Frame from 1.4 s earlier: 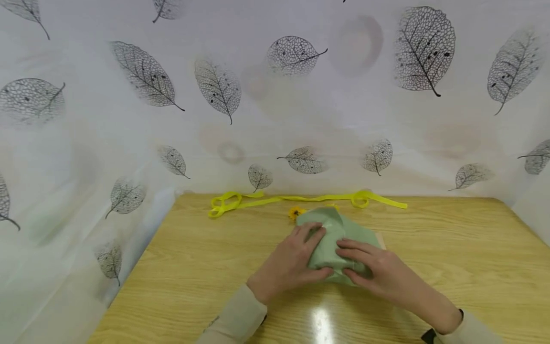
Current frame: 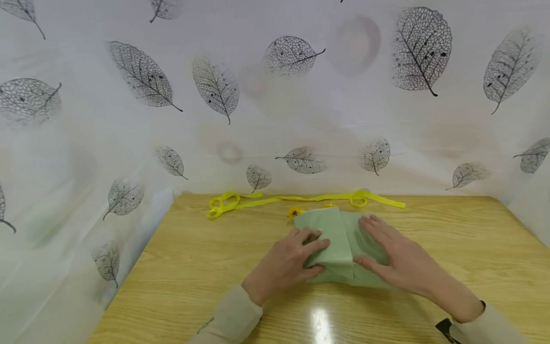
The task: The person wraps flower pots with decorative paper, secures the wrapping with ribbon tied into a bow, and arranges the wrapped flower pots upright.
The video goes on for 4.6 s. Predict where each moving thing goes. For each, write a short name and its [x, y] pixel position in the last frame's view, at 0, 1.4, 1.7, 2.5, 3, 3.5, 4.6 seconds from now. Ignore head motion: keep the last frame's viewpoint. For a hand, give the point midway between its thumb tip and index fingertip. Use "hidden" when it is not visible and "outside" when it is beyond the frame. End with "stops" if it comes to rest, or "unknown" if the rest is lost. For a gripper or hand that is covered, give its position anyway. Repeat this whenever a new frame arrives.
left hand: [328, 256] [341, 261] stops
right hand: [357, 240] [385, 244] [383, 235] [376, 240] [365, 254] [360, 246] [345, 229]

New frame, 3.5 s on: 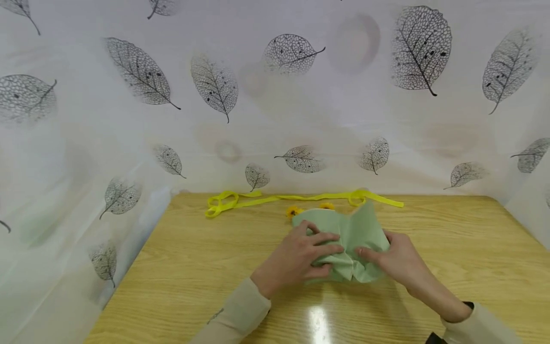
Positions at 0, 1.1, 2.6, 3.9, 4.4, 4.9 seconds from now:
sunflower pots wrapped in green paper: [343, 245] [336, 244] [321, 245] stops
left hand: [337, 258] [339, 260] [321, 236] [313, 240] [321, 239] [319, 264]
right hand: [359, 245] [344, 228] [326, 234] [322, 257] [321, 258] [329, 260]

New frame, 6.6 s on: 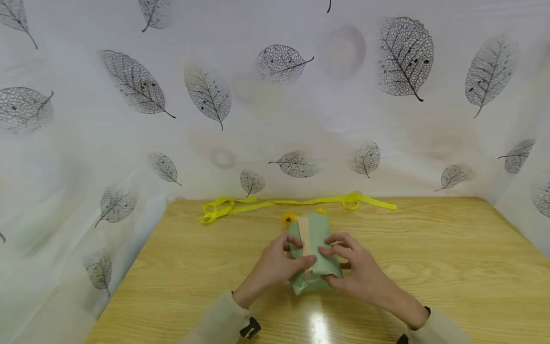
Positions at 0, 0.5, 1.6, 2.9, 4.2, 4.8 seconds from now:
sunflower pots wrapped in green paper: [313, 251] [311, 253] [313, 255] [313, 256] [314, 253] [317, 217]
yellow ribbon: [294, 203] [294, 203] [294, 202] [343, 220] [356, 219] [356, 219]
left hand: [309, 253] [307, 254] [306, 256] [304, 255] [308, 262] [312, 225]
right hand: [321, 267] [316, 268] [387, 205] [478, 227] [330, 261] [331, 225]

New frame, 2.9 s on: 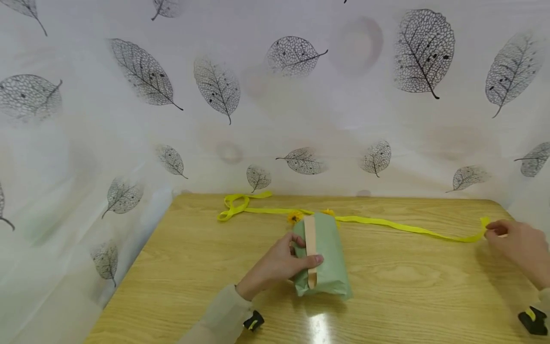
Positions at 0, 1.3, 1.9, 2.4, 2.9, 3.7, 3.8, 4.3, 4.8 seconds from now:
sunflower pots wrapped in green paper: [321, 255] [321, 252] [325, 215] [321, 212] [323, 216] [322, 233] stops
yellow ribbon: [351, 219] [374, 221] [374, 221] [374, 221] [378, 226] [375, 237] [375, 238] [380, 236] [380, 236]
left hand: [312, 254] [315, 261] [319, 223] [316, 215] [312, 213] [318, 235] [316, 235] [313, 248] [313, 247]
right hand: [491, 231] [338, 260] [339, 224] [334, 218] [335, 223] [337, 239] [336, 239] [332, 235] [325, 246]

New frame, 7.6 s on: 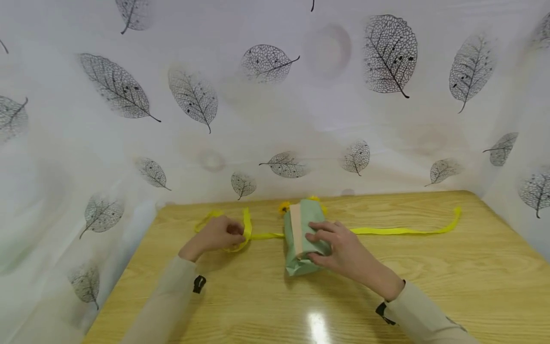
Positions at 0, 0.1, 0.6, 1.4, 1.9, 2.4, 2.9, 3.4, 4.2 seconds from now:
yellow ribbon: [358, 230] [358, 230] [356, 231] [357, 230] [361, 230] [361, 230] [314, 221] [331, 233] hidden
left hand: [244, 239] [251, 233] [296, 195] [296, 220] [303, 256] [302, 252] [309, 252] [305, 252] [304, 253]
right hand: [308, 251] [309, 250] [305, 250] [306, 249] [306, 249] [314, 232] [321, 224] [368, 211] unknown

